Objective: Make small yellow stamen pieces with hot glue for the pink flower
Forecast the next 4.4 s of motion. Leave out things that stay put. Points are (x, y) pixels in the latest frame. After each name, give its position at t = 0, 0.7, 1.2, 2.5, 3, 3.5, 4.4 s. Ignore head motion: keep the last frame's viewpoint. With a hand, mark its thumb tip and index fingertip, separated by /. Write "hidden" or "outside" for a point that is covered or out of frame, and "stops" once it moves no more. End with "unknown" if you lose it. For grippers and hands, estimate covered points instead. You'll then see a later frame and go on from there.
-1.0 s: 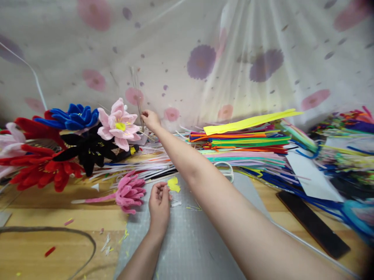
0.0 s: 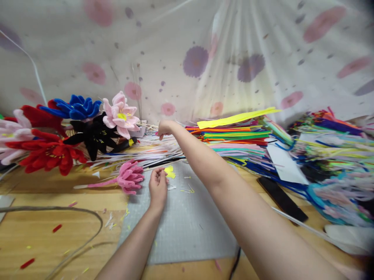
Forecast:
thin wooden stick: (153, 128) (160, 169) (194, 177) hidden hidden hidden hidden
small white stamen stem: hidden hidden hidden (171, 190) (172, 190) (175, 191) (179, 191)
left hand: (164, 171)/(164, 169) (174, 169)/(174, 163) (207, 188)/(205, 185) (172, 188)/(168, 184) (172, 191)/(168, 185) (176, 192)/(174, 184) (179, 192)/(181, 182)
right hand: (155, 136)/(157, 134) (174, 187)/(174, 193) (188, 198)/(188, 200) unknown

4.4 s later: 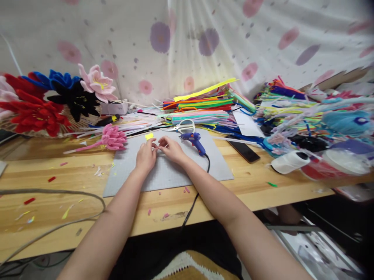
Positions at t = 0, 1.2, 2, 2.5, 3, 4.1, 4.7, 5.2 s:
left hand: (156, 149)/(158, 141) (156, 144)/(148, 139) (157, 144)/(150, 140) (155, 143)/(146, 139) (157, 143)/(146, 140) (165, 149)/(155, 140) (162, 146)/(152, 138) (158, 145)/(146, 138)

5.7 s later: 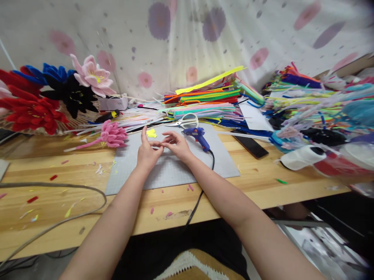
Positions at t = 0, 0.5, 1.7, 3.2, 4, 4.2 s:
small white stamen stem: (162, 145) (164, 145) (166, 148) (154, 144) (160, 143) (163, 144)
left hand: (164, 146)/(146, 127) (166, 145)/(146, 131) (166, 143)/(165, 142) (155, 139)/(144, 137) (161, 141)/(152, 138) (165, 143)/(157, 139)
right hand: (161, 144)/(162, 135) (164, 142)/(169, 132) (165, 142)/(167, 134) (163, 151)/(160, 145) (166, 139)/(169, 133) (166, 140)/(169, 134)

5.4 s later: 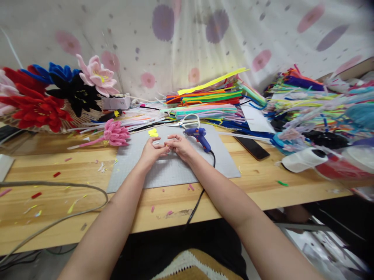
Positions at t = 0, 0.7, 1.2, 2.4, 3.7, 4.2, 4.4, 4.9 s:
small white stamen stem: (167, 145) (155, 144) (168, 146) stops
left hand: (171, 148)/(161, 139) (154, 136)/(149, 137) (171, 147)/(164, 141) (169, 146)/(160, 139) (170, 146)/(159, 138) (169, 145)/(158, 137) (169, 146)/(158, 138) (169, 146)/(161, 139)

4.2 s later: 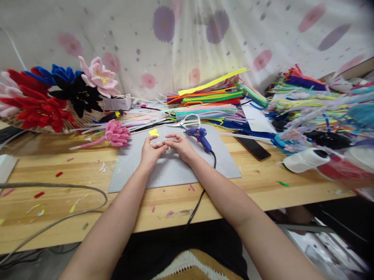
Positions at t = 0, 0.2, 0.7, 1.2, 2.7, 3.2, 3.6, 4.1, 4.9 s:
white-handled scissors: (186, 122) (186, 122) (186, 122) (186, 122) (186, 122) (182, 123) (182, 123) (163, 146) (145, 155)
blue hot glue gun: (200, 137) (200, 137) (200, 137) (200, 137) (220, 133) (217, 136) stops
small white stamen stem: (166, 145) (166, 145) (167, 145) (165, 144) (156, 144) (155, 144) (156, 144) (140, 146) (124, 150)
left hand: (170, 146)/(158, 138) (170, 146)/(159, 138) (169, 146)/(162, 139) (168, 145)/(158, 139) (156, 141)/(143, 137) (155, 141)/(142, 138) (156, 142)/(143, 138) (140, 145)/(129, 140) (128, 154)/(115, 140)
right hand: (165, 143)/(166, 138) (166, 142)/(168, 138) (166, 141)/(169, 137) (165, 140)/(168, 137) (218, 148)/(227, 145) (191, 123)/(189, 121) (191, 127)/(191, 124) (162, 156)/(168, 149) (146, 163)/(158, 157)

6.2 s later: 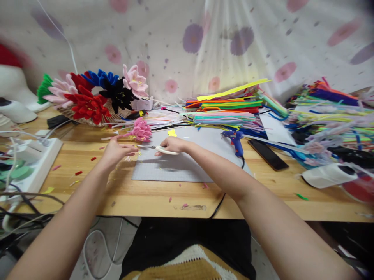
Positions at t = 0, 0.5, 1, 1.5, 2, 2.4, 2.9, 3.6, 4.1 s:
white-handled scissors: (159, 149) (165, 146) (169, 146) (169, 146) (166, 142) (186, 138) (209, 140) stops
small white stamen stem: (138, 148) (143, 144) (146, 144) (145, 143) (141, 145) (151, 144) (179, 139) (188, 136) (188, 137)
left hand: (140, 148)/(129, 135) (145, 145)/(131, 131) (148, 144)/(135, 131) (146, 144)/(134, 132) (141, 145)/(126, 133) (153, 146)/(137, 127) (179, 140)/(172, 118) (186, 138)/(186, 119) (183, 139)/(184, 121)
right hand: (154, 156)/(165, 153) (163, 153)/(171, 149) (167, 154)/(175, 149) (166, 153)/(174, 149) (162, 148)/(171, 147) (182, 143)/(187, 145) (203, 141)/(206, 146) stops

